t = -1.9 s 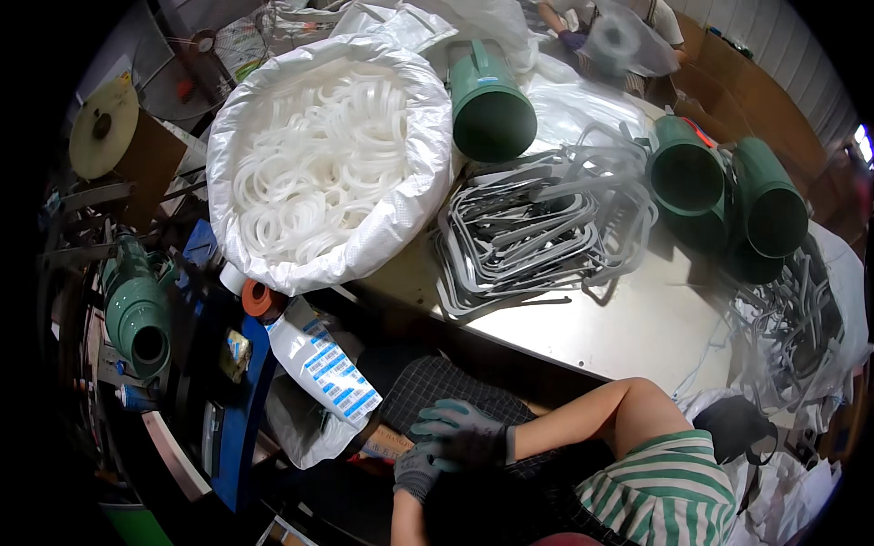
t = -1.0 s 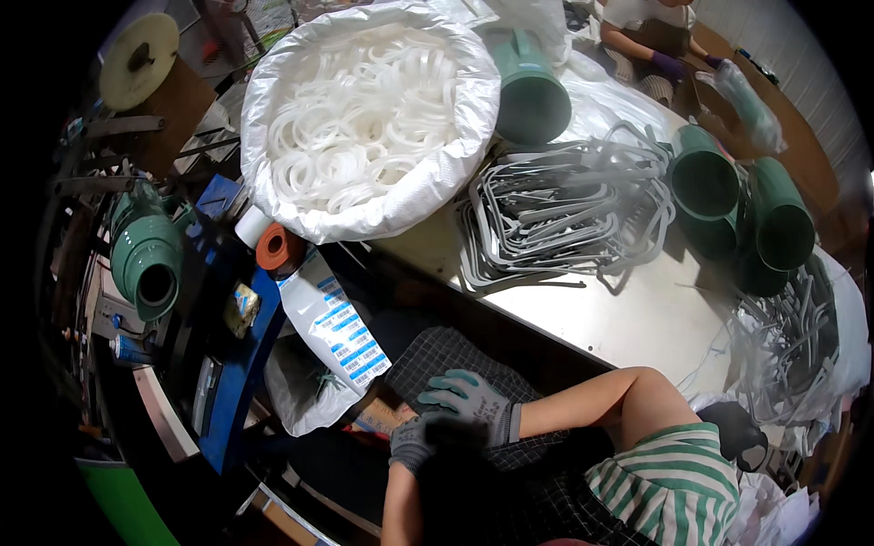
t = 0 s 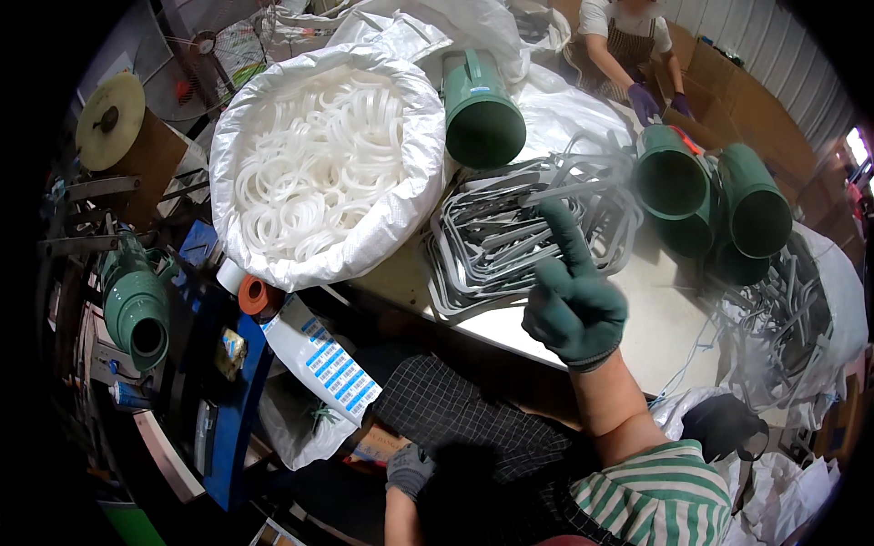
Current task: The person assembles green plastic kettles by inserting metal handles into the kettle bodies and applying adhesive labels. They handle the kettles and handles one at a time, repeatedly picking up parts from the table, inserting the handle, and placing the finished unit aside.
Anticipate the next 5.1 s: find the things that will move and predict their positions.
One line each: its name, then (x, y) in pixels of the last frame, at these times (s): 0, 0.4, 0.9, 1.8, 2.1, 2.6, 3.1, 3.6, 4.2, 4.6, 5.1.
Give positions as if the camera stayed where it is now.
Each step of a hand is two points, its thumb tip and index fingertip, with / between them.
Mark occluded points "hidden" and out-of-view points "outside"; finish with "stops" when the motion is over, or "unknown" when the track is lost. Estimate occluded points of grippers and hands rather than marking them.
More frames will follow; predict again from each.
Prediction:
green plastic kettle body: hidden hidden hidden hidden outside outside outside (335, 485) (315, 470) (302, 487) (306, 468)
left hand: (427, 456)/(419, 455) (427, 454)/(418, 453) (426, 454)/(420, 450) (427, 451)/(421, 444) (385, 437)/(364, 429) outside outside (330, 467)/(333, 438) (395, 471)/(361, 448) (375, 475)/(337, 461) (402, 457)/(311, 462)
right hand: (600, 271)/(525, 218) (636, 266)/(472, 280) (649, 262)/(483, 272) (420, 397)/(382, 400) (452, 370)/(435, 371) (438, 353)/(427, 353) (388, 533)/(338, 490) (425, 423)/(431, 483) (369, 471)/(329, 427) (354, 481)/(307, 436) (392, 473)/(326, 437)

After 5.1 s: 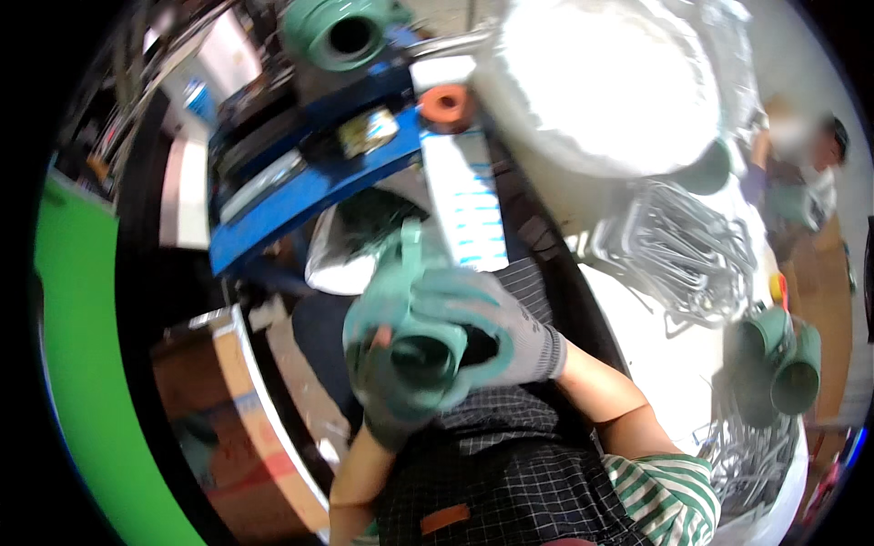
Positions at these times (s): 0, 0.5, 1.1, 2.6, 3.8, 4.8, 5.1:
green plastic kettle body: (407, 328) (450, 350) (428, 348) (443, 335) (466, 343) (420, 343) (479, 317)
small blue and white label: hidden hidden hidden hidden (455, 311) (381, 290) hidden
left hand: (467, 368)/(390, 319) (476, 375)/(431, 326) (446, 385)/(443, 370) (422, 281)/(420, 254) (439, 324)/(436, 317) (343, 329)/(317, 319) (372, 245)/(340, 209)
right hand: (452, 378)/(427, 304) (634, 129)/(640, 118) (452, 361)/(435, 333) (510, 204)/(515, 190) (554, 346)/(514, 353) (540, 428)/(545, 330) (608, 403)/(579, 315)

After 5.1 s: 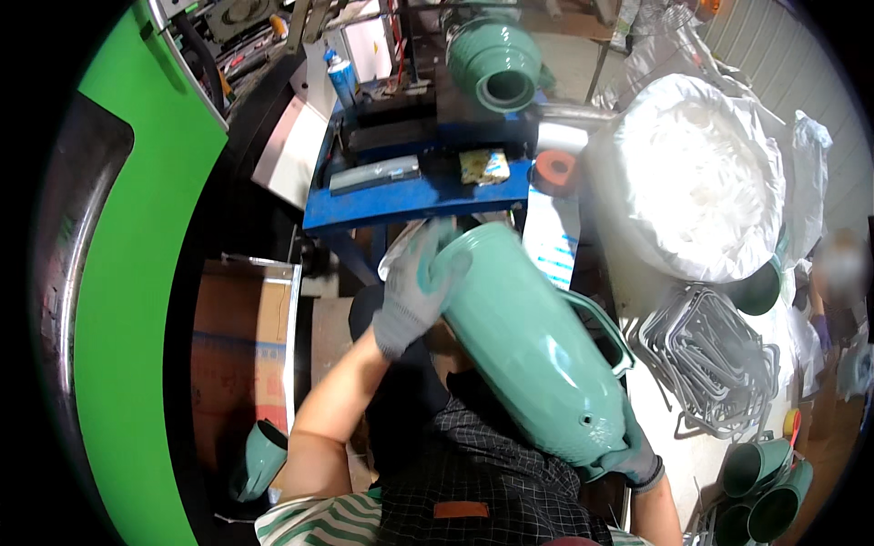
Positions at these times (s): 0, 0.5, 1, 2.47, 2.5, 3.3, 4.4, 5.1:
green plastic kettle body: (493, 63) (491, 155) (460, 393) (496, 382) (491, 383) (491, 377) (454, 420) (588, 349)
green plastic kettle body: (533, 348) (695, 238) (495, 71) (481, 53) stops
gray U-shaped handle: hidden hidden hidden (769, 325) (758, 308) (426, 239) (439, 297) (603, 309)
left hand: (465, 262)/(449, 224) (487, 301)/(488, 276) (465, 436)/(456, 418) (448, 420)/(452, 393) (440, 413)/(442, 382) (412, 302)/(420, 314) (441, 478)/(460, 422) (282, 325)/(329, 275)
right hand: (608, 463)/(609, 385) (728, 402)/(726, 342) (510, 90)/(525, 88) (707, 342)/(719, 329) (694, 349)/(706, 331) (505, 419)/(525, 333) (470, 375)/(469, 363) (720, 389)/(692, 341)

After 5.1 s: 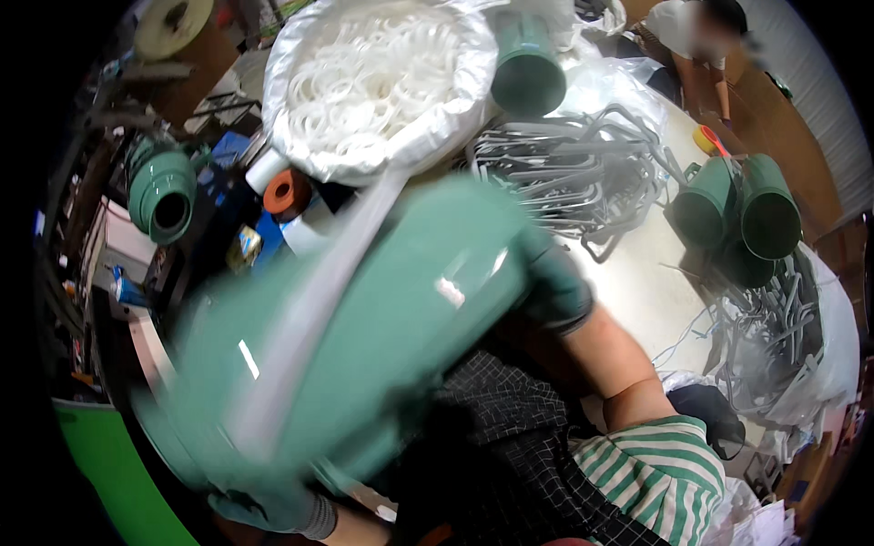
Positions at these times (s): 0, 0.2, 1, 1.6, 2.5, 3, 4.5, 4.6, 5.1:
green plastic kettle body: (348, 334) (569, 43) (621, 93) stops
green plastic kettle body: outside outside outside outside outside outside (321, 522) (288, 510) (343, 413)
gray U-shaped handle: (317, 300) (637, 23) hidden hidden hidden hidden hidden hidden hidden
left hand: (213, 496)/(197, 448) (252, 470)/(236, 426) (345, 374)/(357, 350) (372, 374)/(375, 351) (438, 372)/(427, 355) (439, 369)/(434, 360) outside/(333, 544) (305, 542)/(298, 532) (295, 350)/(297, 333)
right hand: (533, 219)/(468, 208) (628, 73)/(605, 51) (634, 147)/(641, 154) (659, 216)/(675, 216) (453, 228)/(438, 222) (414, 278)/(400, 280) (368, 377)/(360, 371) (356, 376)/(343, 363) (431, 482)/(341, 392)

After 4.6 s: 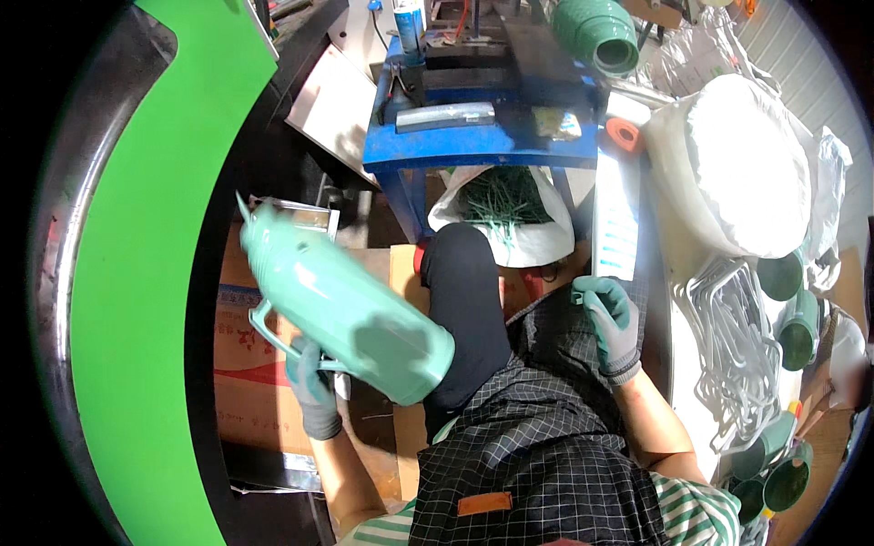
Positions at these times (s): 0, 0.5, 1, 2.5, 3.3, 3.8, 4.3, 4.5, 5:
green plastic kettle body: (344, 308) (578, 314) (580, 313) (585, 305) (560, 311) (567, 282) (550, 293) (561, 293) (553, 310)
left hand: (311, 346)/(312, 331) (560, 229)/(577, 224) (535, 290)/(532, 255) (594, 341)/(592, 283) (568, 325)/(569, 285) (580, 299)/(573, 264) (540, 306)/(558, 286) (547, 297)/(557, 285) (615, 208)/(616, 191)
right hand: (584, 299)/(581, 280) (636, 426)/(642, 308) (546, 352)/(584, 286) (733, 216)/(734, 210) (578, 305)/(582, 287) (537, 327)/(543, 294) (550, 338)/(545, 319) (587, 327)/(593, 294) (608, 207)/(602, 200)

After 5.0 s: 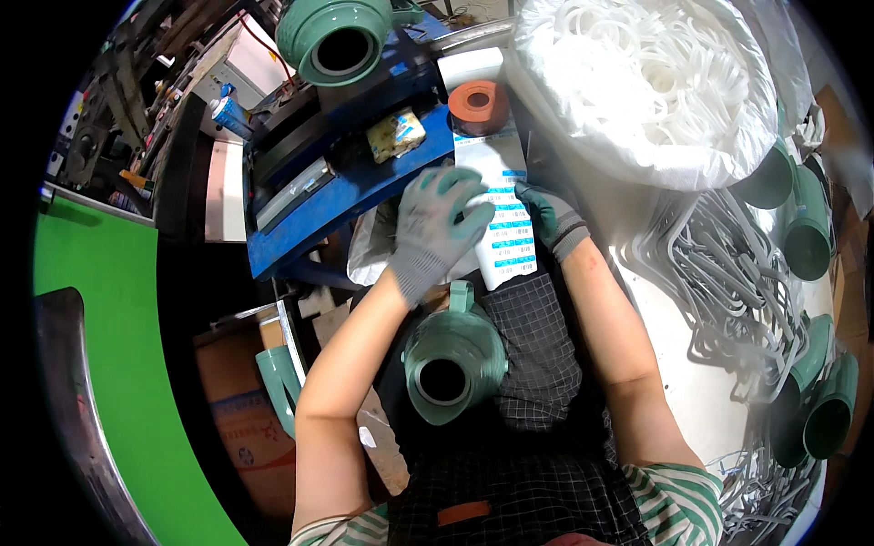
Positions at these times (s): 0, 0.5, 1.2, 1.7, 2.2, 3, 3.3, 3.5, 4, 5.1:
green plastic kettle body: (335, 38) (335, 38) (335, 38) (335, 38) (335, 38) (332, 17) (333, 89) (342, 170) (415, 437) (406, 423)
green plastic kettle body: (452, 362) (452, 362) (489, 373) (462, 343) (456, 349) (653, 231) (439, 224) (442, 223) (530, 177) (348, 14)
small blue and white label: hidden hidden (472, 320) (388, 323) (400, 320) hidden hidden hidden hidden hidden
left hand: (486, 214)/(479, 191) (505, 174)/(502, 165) (459, 334)/(456, 327) (372, 335)/(375, 325) (383, 337)/(365, 326) (419, 105)/(378, 67) (404, 162)/(384, 134) (399, 174)/(380, 152) (427, 446)/(408, 441) (424, 438)/(422, 440)
right hand: (511, 187)/(505, 179) (512, 184)/(514, 171) (584, 367)/(552, 366) (548, 439)/(584, 351) (546, 429)/(570, 378) (699, 430)/(720, 325) (724, 434)/(731, 336) (733, 410)/(727, 327) (681, 349)/(680, 230) (355, 5)/(360, 12)

